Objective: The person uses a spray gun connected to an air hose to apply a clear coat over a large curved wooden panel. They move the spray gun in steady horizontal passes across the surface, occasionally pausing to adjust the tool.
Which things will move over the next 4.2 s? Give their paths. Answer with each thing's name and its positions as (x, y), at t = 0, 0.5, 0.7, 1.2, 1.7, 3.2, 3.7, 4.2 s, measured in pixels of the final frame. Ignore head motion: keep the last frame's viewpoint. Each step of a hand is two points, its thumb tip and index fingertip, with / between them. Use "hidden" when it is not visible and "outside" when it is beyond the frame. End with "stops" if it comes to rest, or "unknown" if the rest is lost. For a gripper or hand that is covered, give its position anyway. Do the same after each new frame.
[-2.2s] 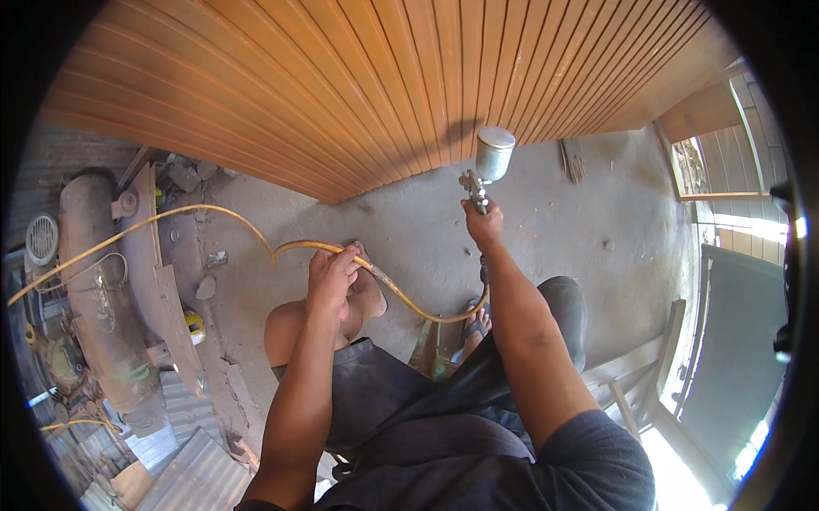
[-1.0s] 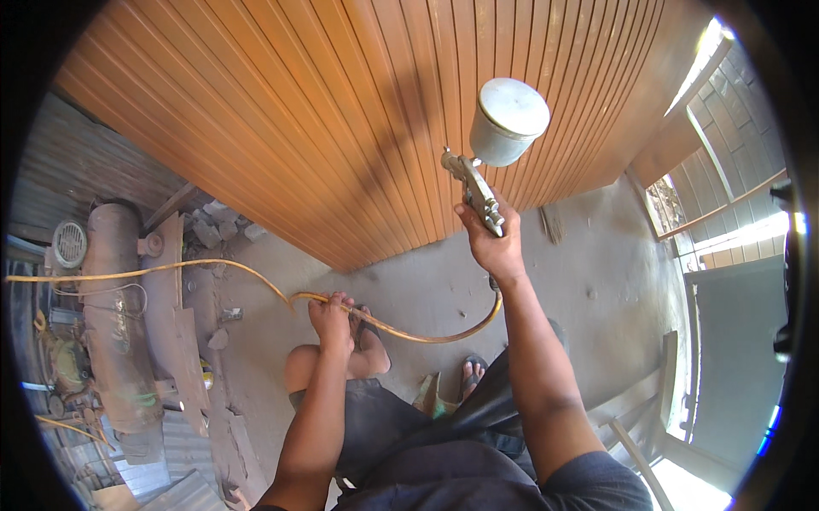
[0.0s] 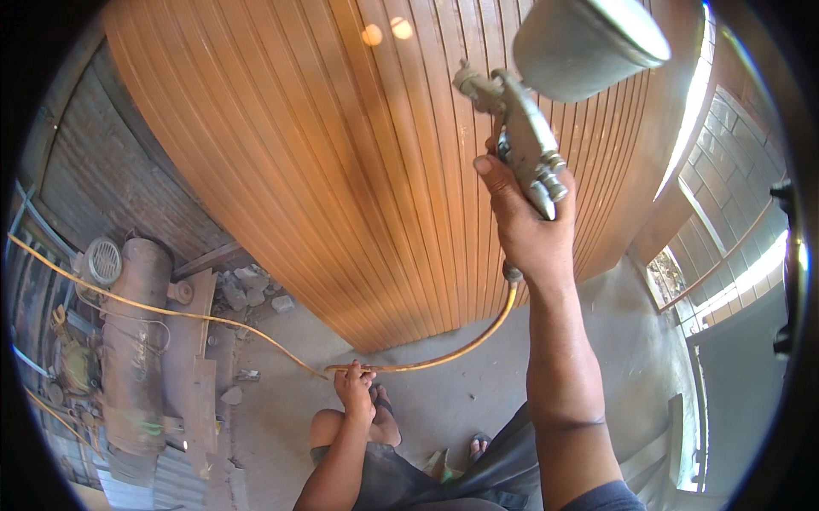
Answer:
silver spray gun with paint cup: (525, 115) (486, 113) (484, 142) (479, 219) (505, 97) (478, 294) (497, 219) (514, 97)
left hand: (354, 360)/(354, 367) (357, 360)/(358, 366) (358, 361)/(357, 366) (362, 363)/(357, 365) (362, 356)/(360, 362) (356, 363)/(350, 364) (343, 363)/(337, 361) (345, 357)/(341, 361)
right hand: (477, 163)/(489, 154) (456, 160)/(468, 153) (460, 185)/(472, 181) (466, 253)/(478, 249) (468, 160)/(479, 150) (463, 317)/(472, 316) (472, 257)/(480, 255) (466, 154)/(479, 155)

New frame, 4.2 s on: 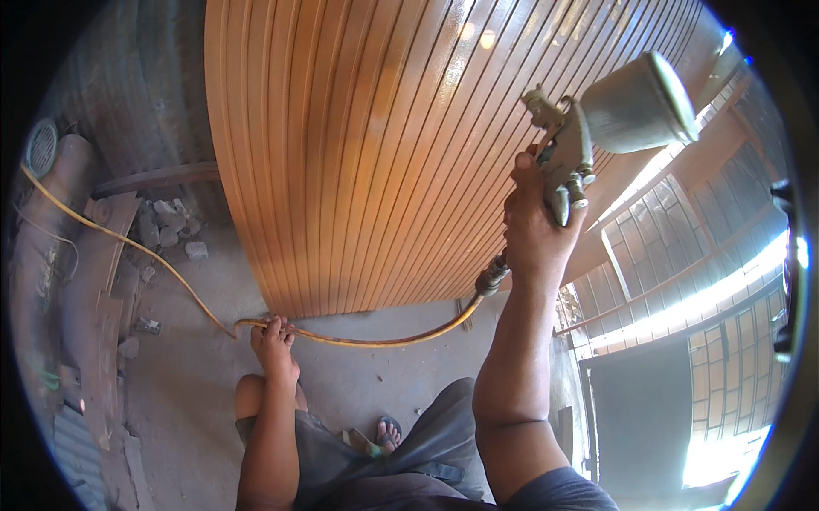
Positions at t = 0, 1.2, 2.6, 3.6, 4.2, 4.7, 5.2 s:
silver spray gun with paint cup: (571, 138) (476, 210) (532, 284) (656, 301) (655, 297) (626, 284) (621, 318)
yellow air hose: (253, 323) (253, 325) (232, 345) outside outside outside outside
left hand: (275, 317)/(269, 321) (277, 322)/(270, 324) (270, 327)/(240, 328) (522, 357)/(500, 317) (522, 355)/(502, 325) (511, 353)/(501, 338) (541, 394)/(551, 391)
right hand: (521, 156)/(523, 161) (447, 234)/(457, 238) (503, 347)/(491, 305) (587, 424)/(581, 372) (611, 395)/(587, 366) (590, 375)/(543, 344) (607, 413)/(550, 339)

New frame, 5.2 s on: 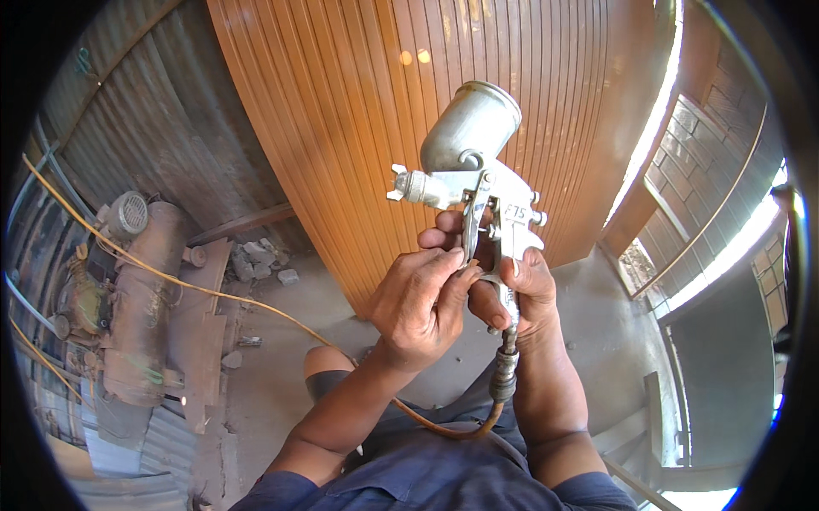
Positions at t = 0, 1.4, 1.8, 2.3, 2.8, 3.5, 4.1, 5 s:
silver spray gun with paint cup: (486, 185) (337, 98) (352, 109) (392, 147) (478, 190) (506, 192) (562, 92) (497, 31)
yellow air hose: (322, 340) (278, 316) (292, 309) (306, 324) (282, 341) (285, 341) (402, 359) (360, 314)
left hand: (468, 264)/(457, 251) (323, 186)/(287, 177) (323, 192)/(304, 182) (364, 230)/(349, 205) (473, 269)/(460, 231) (485, 267)/(475, 221) (398, 363)/(397, 359) (367, 318)/(354, 313)
right hand: (507, 259)/(449, 218) (305, 176)/(297, 182) (316, 192)/(308, 187) (386, 231)/(373, 230) (520, 272)/(459, 226) (518, 286)/(487, 251) (561, 129)/(534, 111) (471, 64)/(483, 75)

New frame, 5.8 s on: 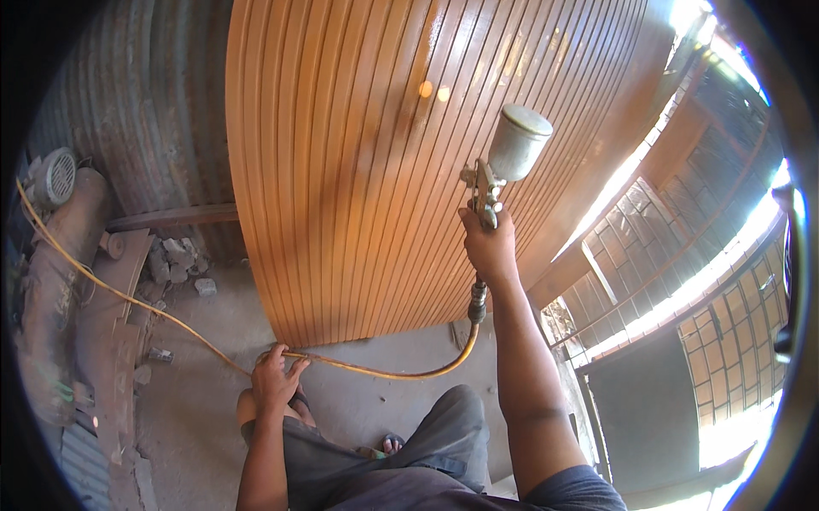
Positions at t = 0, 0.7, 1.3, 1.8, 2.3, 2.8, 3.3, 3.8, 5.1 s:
silver spray gun with paint cup: (488, 183) (511, 147) (512, 130) (493, 158) (468, 197) (460, 224) (545, 144) (491, 179) (472, 226)
left hand: (306, 362)/(285, 349) (305, 359)/(284, 345) (298, 356)/(281, 343) (302, 357)/(283, 345) (304, 360)/(283, 345) (305, 360)/(286, 343) (302, 356)/(285, 343) (307, 360)/(286, 346) (318, 378)/(295, 370)
right hand: (464, 210)/(472, 211) (480, 181)/(487, 177) (478, 162)/(490, 163) (465, 190)/(476, 189) (448, 228)/(457, 222) (441, 254)/(450, 255) (505, 166)/(511, 166) (467, 209)/(478, 208) (451, 254)/(461, 252)

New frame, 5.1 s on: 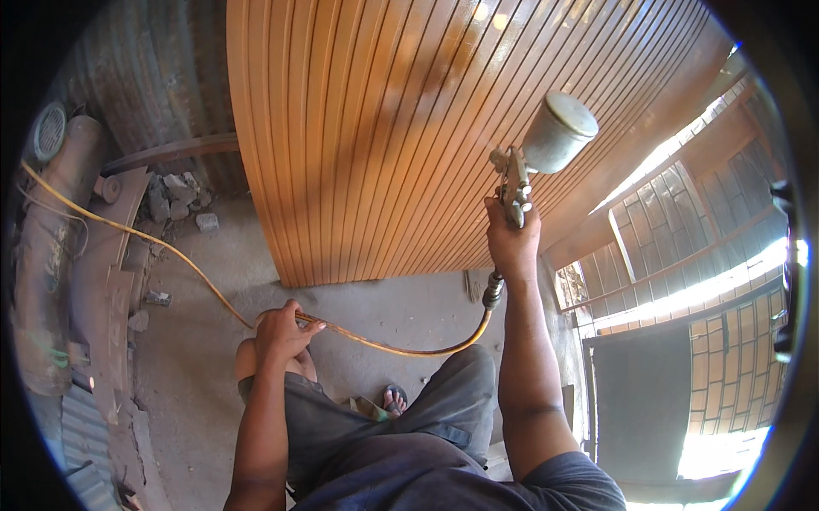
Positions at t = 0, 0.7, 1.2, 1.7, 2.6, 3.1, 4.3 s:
silver spray gun with paint cup: (517, 174) (525, 175) (477, 210) (446, 241) (473, 223) (433, 255) (450, 245)
yellow air hose: (305, 317) (305, 317) (303, 322) (300, 327) stops
left hand: (322, 327)/(298, 317) (318, 327)/(294, 314) (317, 332)/(294, 319) (314, 336)/(293, 325) (310, 333)/(290, 323) (311, 342)/(292, 330) (305, 339)/(294, 330)
right hand: (489, 202)/(500, 202) (488, 197)/(497, 198) (455, 231)/(463, 231) (431, 261)/(439, 259) (449, 242)/(455, 242) (418, 270)/(425, 273) (432, 258)/(437, 260)

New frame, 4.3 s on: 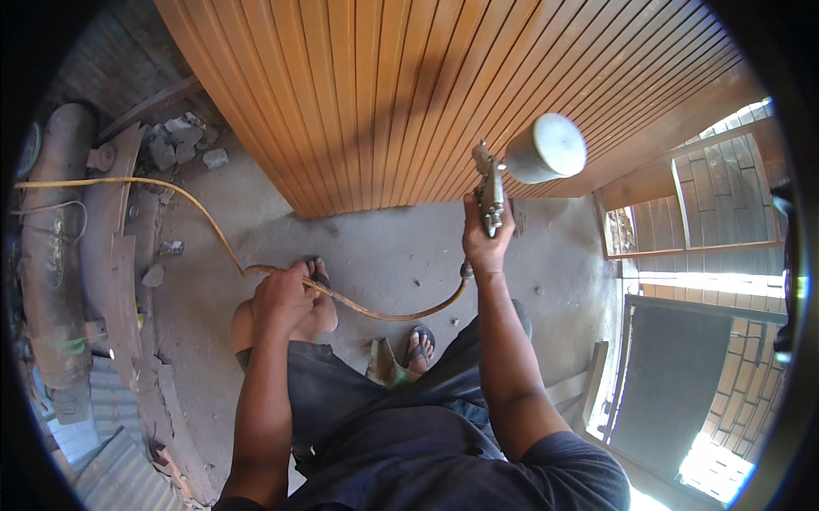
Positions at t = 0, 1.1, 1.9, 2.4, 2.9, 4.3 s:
silver spray gun with paint cup: (494, 179) (436, 221) (439, 220) (477, 188) (402, 193) (406, 176)
yellow air hose: (310, 282) (297, 280) (291, 277) (275, 271) stops
left hand: (314, 289)/(301, 279) (321, 301)/(314, 292) (320, 301)/(309, 291) (316, 296)/(306, 284) (303, 303)/(296, 291) (304, 297)/(295, 284)
right hand: (470, 194)/(477, 196) (422, 232)/(429, 237) (422, 228)/(429, 233) (454, 203)/(459, 200) (391, 214)/(398, 212) (399, 201)/(407, 195)

